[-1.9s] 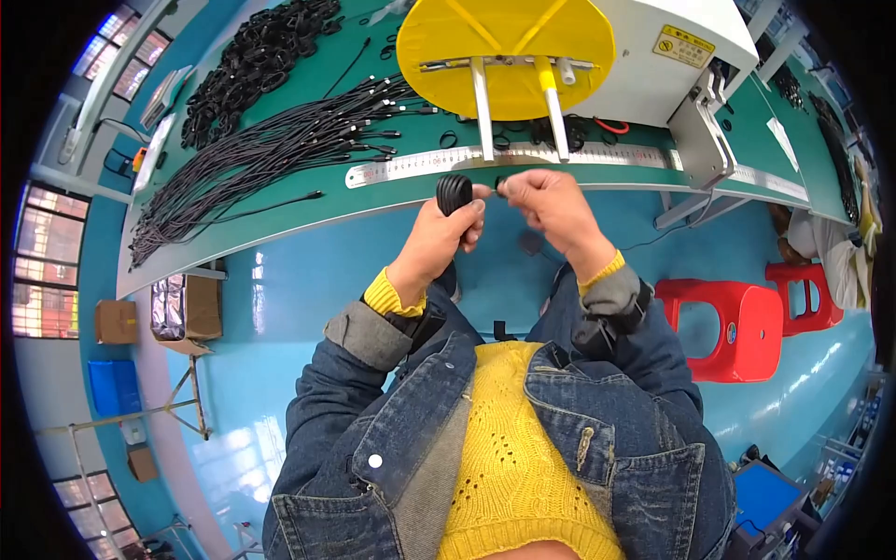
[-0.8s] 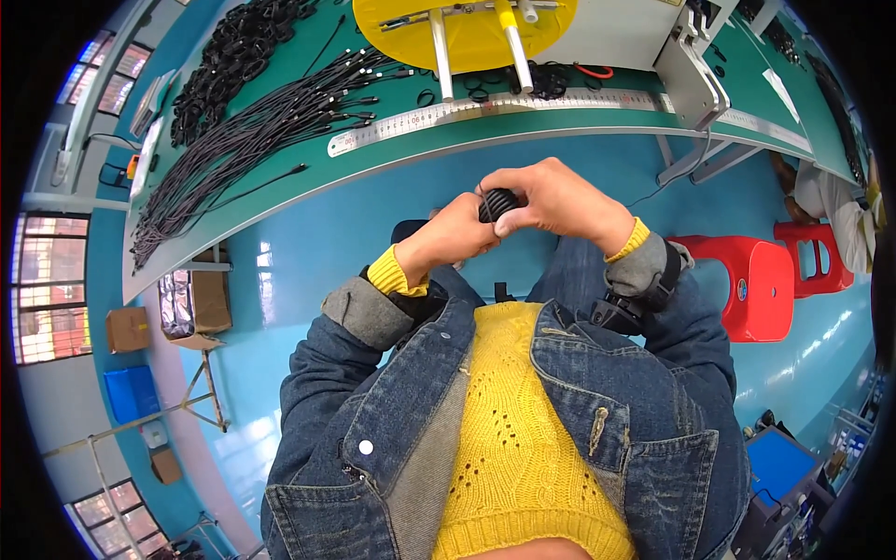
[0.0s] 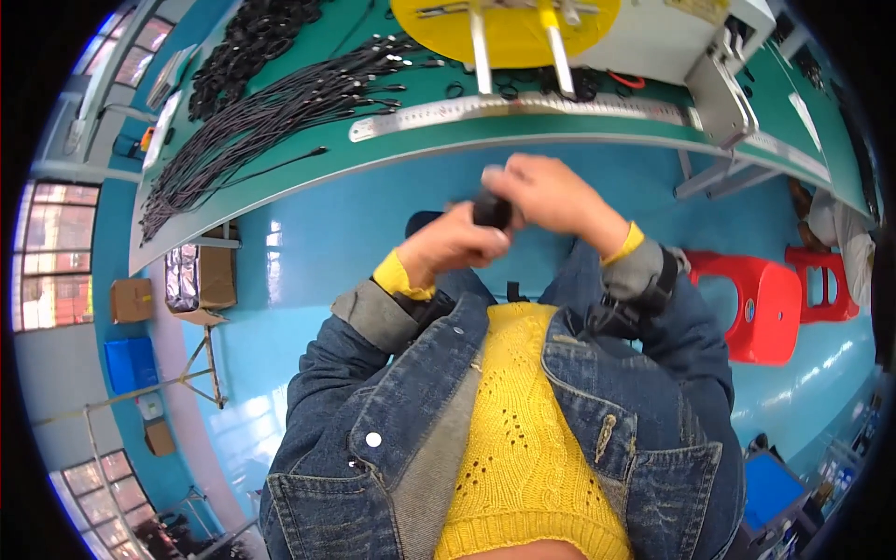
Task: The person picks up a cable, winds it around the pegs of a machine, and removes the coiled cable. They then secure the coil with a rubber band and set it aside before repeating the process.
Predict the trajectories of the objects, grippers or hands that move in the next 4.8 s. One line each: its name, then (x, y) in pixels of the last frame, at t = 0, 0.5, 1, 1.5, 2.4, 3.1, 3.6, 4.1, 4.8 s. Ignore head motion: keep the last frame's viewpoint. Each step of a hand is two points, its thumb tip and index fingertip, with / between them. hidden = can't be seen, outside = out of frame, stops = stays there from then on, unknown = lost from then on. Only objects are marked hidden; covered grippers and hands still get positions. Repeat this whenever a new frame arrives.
black cable: (491, 210) (448, 229) hidden hidden hidden hidden hidden hidden hidden
black cable: (256, 172) (256, 172) (240, 189) (372, 179) (372, 99) (507, 24) (517, 39) (549, 36) (547, 46)
left hand: (505, 236)/(520, 226) (457, 256)/(438, 262) (303, 177)/(298, 170) (497, 189)/(498, 179) (494, 15)/(488, 14) (460, 39)/(458, 24) (462, 78)/(461, 51) (523, 62)/(516, 21) (518, 70)/(499, 19)
right hand: (493, 181)/(509, 187) (502, 260)/(517, 264) (523, 267)/(527, 262) (565, 183)/(565, 147) (570, 59)/(582, 63) (591, 208)/(594, 210) (586, 211)/(590, 212) (544, 90)/(562, 86) (512, 81)/(555, 28)

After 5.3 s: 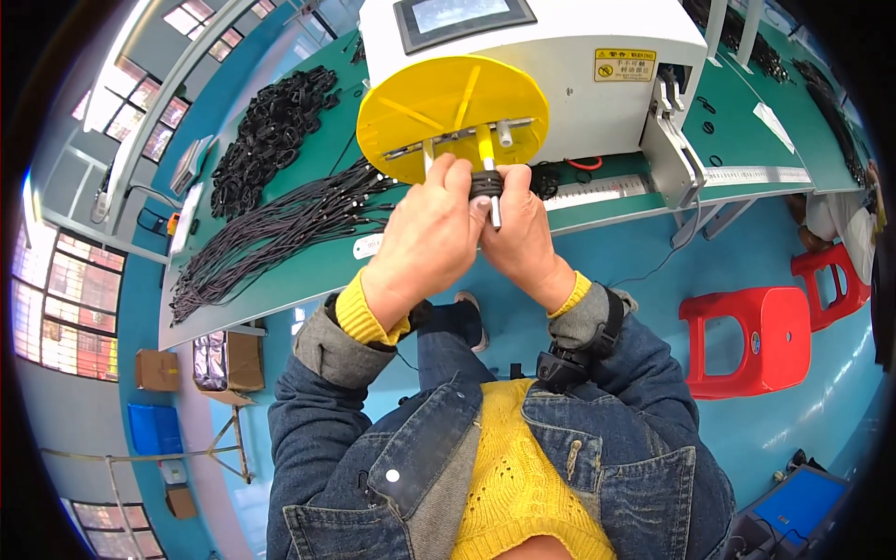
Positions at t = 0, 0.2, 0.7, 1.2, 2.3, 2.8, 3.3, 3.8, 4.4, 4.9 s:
black cable: (483, 183) (482, 177) (480, 298) (479, 332) (447, 310) (429, 260) (444, 203) (445, 195) (417, 203) (390, 216)
black rubber band: hidden hidden hidden hidden hidden hidden hidden hidden (503, 211) (485, 223)
left hand: (483, 202)/(467, 177) (479, 200)/(461, 186) (474, 307)/(469, 292) (502, 334)/(497, 344) (466, 314)/(464, 318) (454, 260)/(454, 262) (475, 216)/(467, 209) (468, 208)/(461, 203) (437, 213)/(430, 210) (407, 221)/(401, 221)
right hand: (478, 192)/(495, 170) (478, 193)/(496, 176) (493, 275)/(503, 265) (497, 315)/(505, 301) (476, 281)/(474, 274) (482, 207)/(483, 206) (478, 217)/(481, 212) (516, 194)/(513, 192) (504, 216)/(502, 219) (487, 230)/(488, 232)

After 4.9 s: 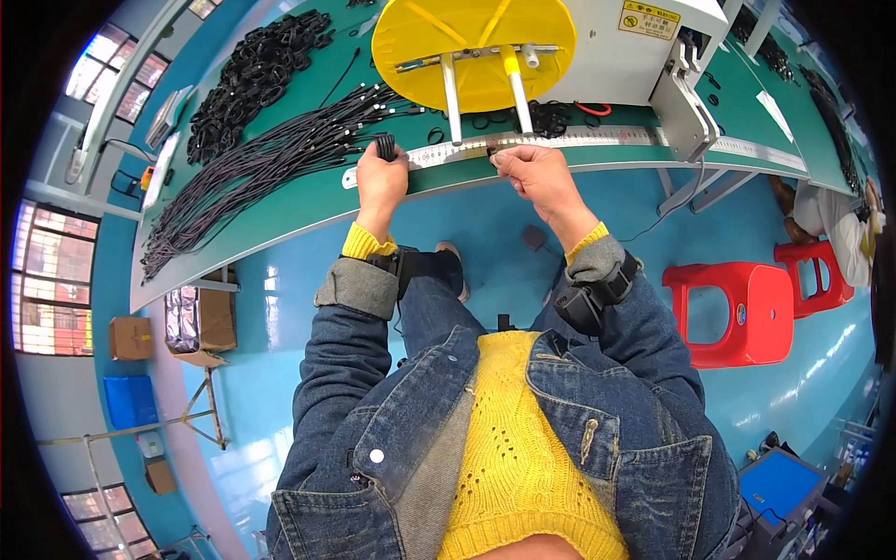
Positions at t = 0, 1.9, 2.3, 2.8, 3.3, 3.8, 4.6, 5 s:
black cable: (385, 147) (481, 222) (485, 222) (415, 249) hidden hidden hidden hidden
black cable: hidden hidden hidden hidden hidden (250, 204) (459, 188) (455, 83)
left hand: (403, 153)/(397, 153) (508, 240)/(502, 206) (501, 248)/(494, 232) (422, 267)/(417, 270) (287, 165)/(280, 165) (276, 180)/(272, 175) (441, 196)/(455, 182) (452, 86)/(452, 77)
right hand: (494, 160)/(493, 164) (493, 234)/(487, 211) (467, 225)/(485, 203) (480, 282)/(496, 303) (502, 286)/(509, 291) (508, 289)/(512, 292) (573, 195)/(569, 159) (531, 97)/(547, 100)

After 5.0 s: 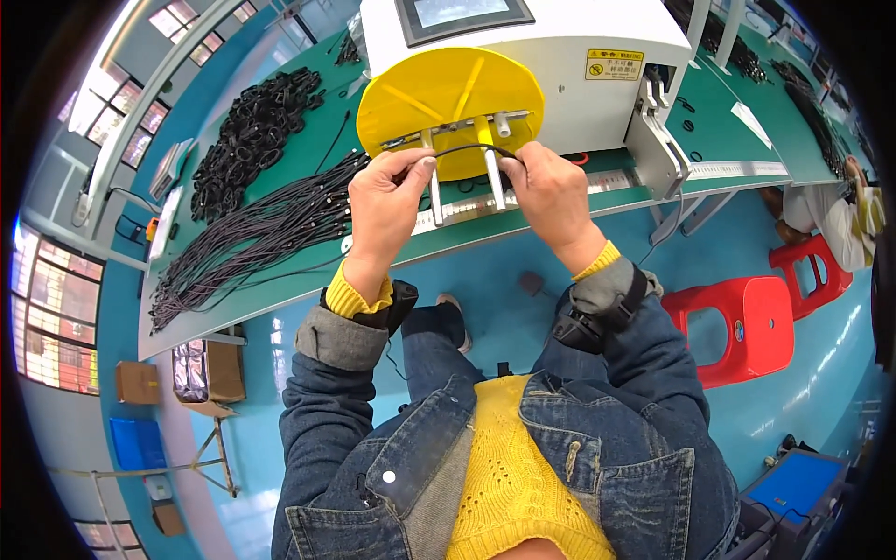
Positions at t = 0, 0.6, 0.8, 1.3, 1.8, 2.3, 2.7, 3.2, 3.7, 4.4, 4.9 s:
black cable: (434, 155) (413, 153) (420, 150) (455, 149) (469, 149) (464, 162) (460, 166) (472, 173) (480, 187) (480, 328) (482, 349)
left hand: (431, 160)/(431, 150) (413, 161)/(413, 153) (407, 162)/(403, 150) (420, 194)/(417, 172) (466, 180)/(462, 155) (469, 200)/(451, 189) (454, 188)/(430, 153) (463, 186)/(441, 143) (476, 209)/(456, 200) (482, 283)/(506, 314) (512, 336)/(503, 354)
right hand: (505, 160)/(520, 161) (544, 240)/(553, 240) (548, 265)/(554, 265) (539, 280)/(546, 280) (508, 222)/(517, 219) (491, 195)/(501, 192) (497, 190)/(506, 160) (483, 197)/(497, 136) (482, 211)/(497, 178) (489, 307)/(493, 295) (497, 324)/(498, 310)

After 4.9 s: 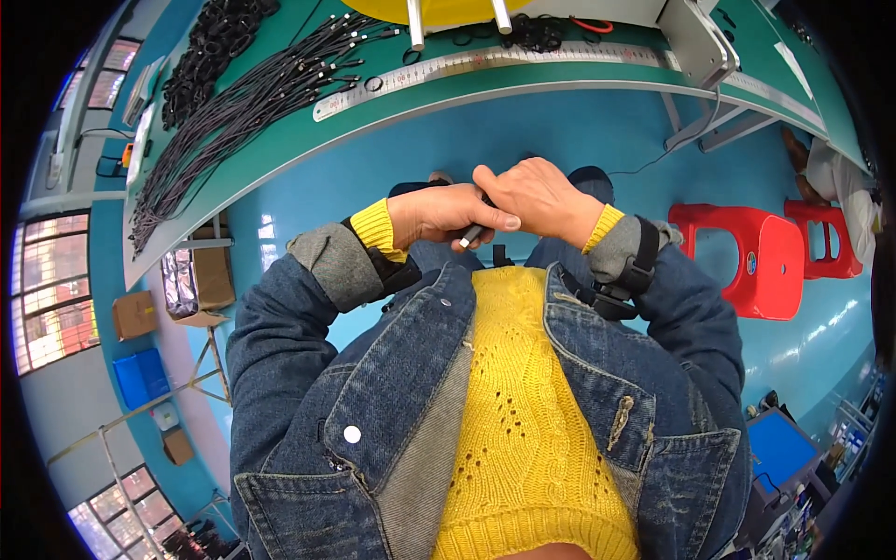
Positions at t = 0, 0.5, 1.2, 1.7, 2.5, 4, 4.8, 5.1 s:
black cable: (477, 224) (476, 218) (442, 186) (402, 159) (462, 190) (460, 201) hidden hidden
black rubber band: hidden hidden hidden (445, 63) (482, 213) hidden hidden hidden
left hand: (515, 210)/(503, 232) (502, 220)/(499, 235) (460, 206)/(457, 207) (433, 164)/(434, 161) (480, 202)/(482, 205) (487, 224)/(484, 210) (241, 145)/(238, 140) (253, 143)/(252, 140)
right hand: (497, 195)/(499, 180) (494, 204)/(492, 193) (459, 167)/(449, 150) (444, 66)/(450, 67) (499, 228)/(484, 224) (448, 202)/(464, 183) (481, 225)/(485, 230) (486, 226)/(485, 229)

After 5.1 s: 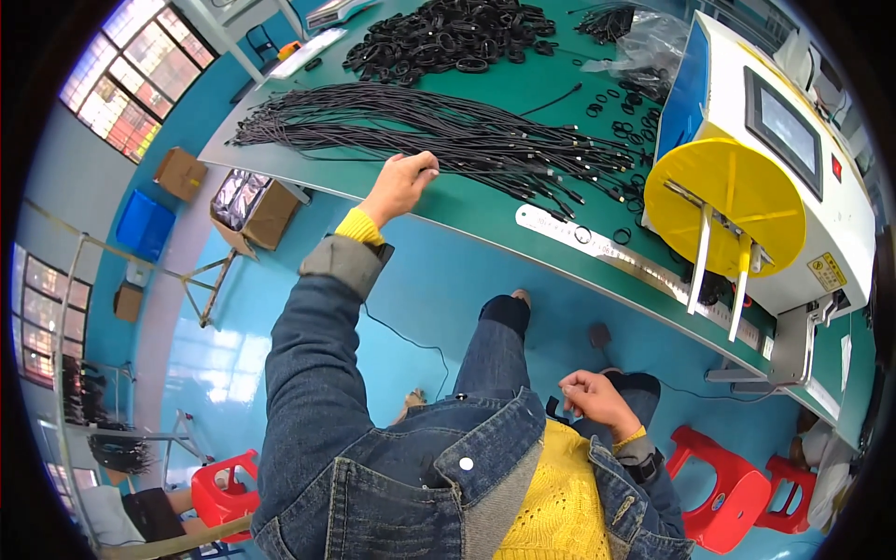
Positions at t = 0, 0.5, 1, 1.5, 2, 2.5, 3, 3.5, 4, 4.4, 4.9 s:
black cable: (385, 161) (494, 250) (570, 312) (703, 235) (694, 200) (677, 200) (690, 232) (710, 265) (722, 261) (724, 262) (728, 304)
left hand: (434, 177)/(435, 172) (481, 253)/(492, 243) (640, 337)/(670, 326) (701, 239)/(701, 231) (691, 207)/(688, 200) (671, 207)/(667, 200) (669, 244)/(679, 223) (676, 272)/(699, 245) (707, 295)/(729, 279) (714, 301)/(730, 288) (742, 306)/(753, 301)
right hand: (568, 389)/(563, 389) (599, 367)/(621, 325) (694, 366)/(707, 352) (723, 275)/(734, 274) (712, 278)/(713, 298) (659, 376)/(659, 384) (645, 381)/(647, 385) (642, 376)/(645, 379) (706, 302)/(711, 297) (708, 300)/(705, 303) (704, 299)/(698, 302)

